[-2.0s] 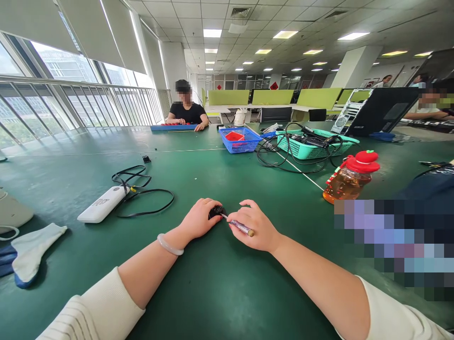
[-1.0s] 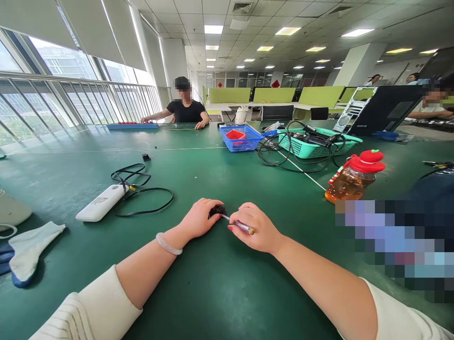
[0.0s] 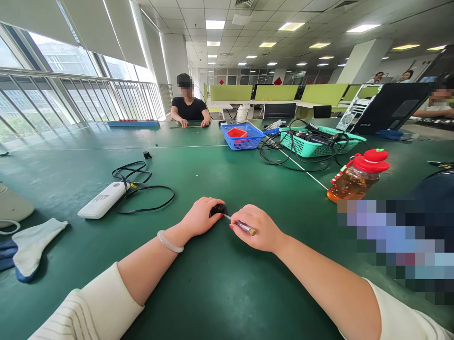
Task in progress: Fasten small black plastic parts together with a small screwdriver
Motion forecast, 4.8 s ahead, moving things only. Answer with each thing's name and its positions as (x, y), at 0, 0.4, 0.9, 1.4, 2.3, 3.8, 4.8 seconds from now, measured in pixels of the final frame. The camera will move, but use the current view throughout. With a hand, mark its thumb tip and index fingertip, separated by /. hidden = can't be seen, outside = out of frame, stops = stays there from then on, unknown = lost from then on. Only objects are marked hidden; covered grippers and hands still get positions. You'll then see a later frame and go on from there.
small screwdriver with brass cap: (241, 225) (241, 225) (241, 224) (241, 224) (241, 225) (239, 229) (233, 238)
right hand: (234, 224)/(234, 227) (234, 223)/(235, 227) (235, 223)/(236, 227) (234, 222)/(235, 227) (235, 224)/(234, 227) (231, 226)/(232, 228) (231, 233)/(229, 237)

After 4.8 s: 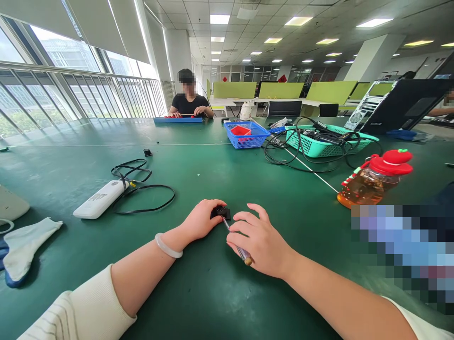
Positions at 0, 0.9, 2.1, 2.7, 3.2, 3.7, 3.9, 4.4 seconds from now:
small screwdriver with brass cap: (238, 245) (241, 239) (252, 214) (252, 207) (252, 206) (252, 209) (250, 216) (240, 240)
right hand: (235, 239)/(233, 244) (239, 235)/(234, 241) (242, 214)/(244, 215) (253, 202)/(250, 203) (252, 202)/(251, 204) (248, 206)/(247, 209) (246, 215)/(242, 217) (243, 241)/(231, 245)

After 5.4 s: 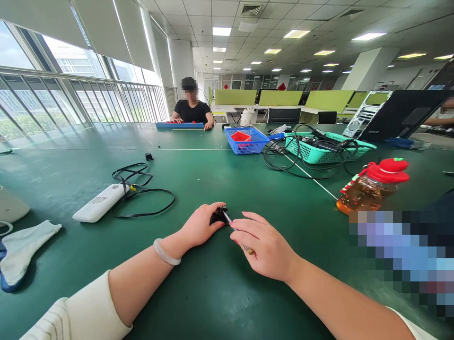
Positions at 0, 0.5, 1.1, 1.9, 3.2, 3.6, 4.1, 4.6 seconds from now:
small screwdriver with brass cap: (239, 235) (242, 230) (246, 226) (247, 225) (246, 233) (249, 228) (250, 219) (256, 210)
left hand: (223, 222)/(226, 206) (222, 222)/(225, 202) (222, 224)/(227, 204) (222, 225)/(227, 206) (226, 234)/(229, 209) (226, 232)/(230, 210) (226, 227)/(230, 212) (214, 210)/(222, 201)
right hand: (246, 239)/(230, 241) (246, 232)/(233, 234) (241, 225)/(237, 223) (246, 224)/(240, 222) (240, 233)/(238, 234) (246, 229)/(241, 229) (247, 219)/(243, 219) (256, 211)/(252, 213)

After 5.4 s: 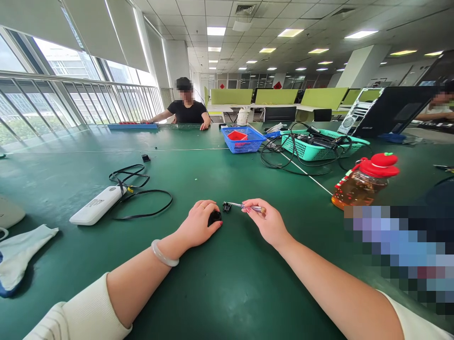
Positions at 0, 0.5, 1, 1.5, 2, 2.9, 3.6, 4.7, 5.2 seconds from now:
small screwdriver with brass cap: (248, 207) (254, 214) (256, 210) (257, 211) (256, 212) stops
black plastic housing: (214, 217) (214, 217) (220, 218) (166, 247) (89, 262) (72, 262) (78, 263) (91, 253) (90, 252)
small black plastic insert: (227, 206) (225, 216) (226, 219) hidden hidden (98, 245) (98, 244) hidden hidden
left hand: (220, 222)/(220, 214) (212, 226)/(222, 206) (227, 223)/(228, 217) (167, 252)/(174, 243) (100, 264)/(111, 248) (87, 258)/(95, 246) (77, 247)/(92, 238) (99, 254)/(105, 234) unknown
right hand: (245, 207)/(244, 207) (252, 208)/(250, 214) (256, 204)/(254, 210) (256, 205)/(254, 211) (255, 206)/(253, 212) stops

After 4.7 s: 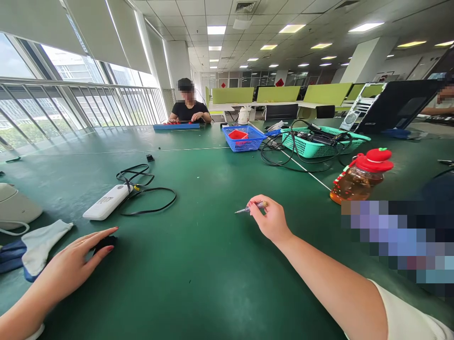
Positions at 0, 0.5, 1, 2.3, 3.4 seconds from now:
black plastic housing: (104, 245) (102, 244) (100, 243) (98, 244) (93, 250)

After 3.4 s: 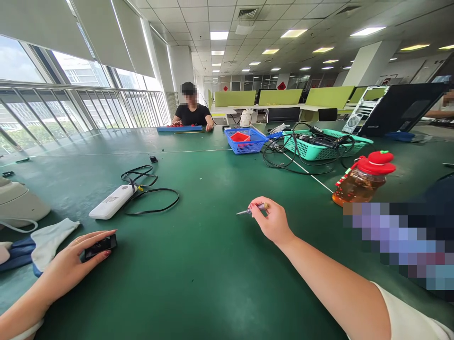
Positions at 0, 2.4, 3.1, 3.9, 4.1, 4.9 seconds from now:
small screwdriver with brass cap: (253, 210) (252, 210) (253, 210) (252, 210) (251, 209) (244, 220)
black plastic housing: (99, 247) (97, 247) (98, 245) (114, 237) (175, 230) (227, 214)
left hand: (109, 249)/(112, 232) (103, 248)/(105, 233) (106, 245)/(108, 231) (117, 238)/(121, 227) (174, 239)/(179, 223) (227, 219)/(232, 205)
right hand: (252, 205)/(251, 211) (251, 206)/(250, 211) (251, 206)/(250, 211) (251, 205)/(249, 211) (250, 206)/(248, 212) (240, 220)/(236, 222)

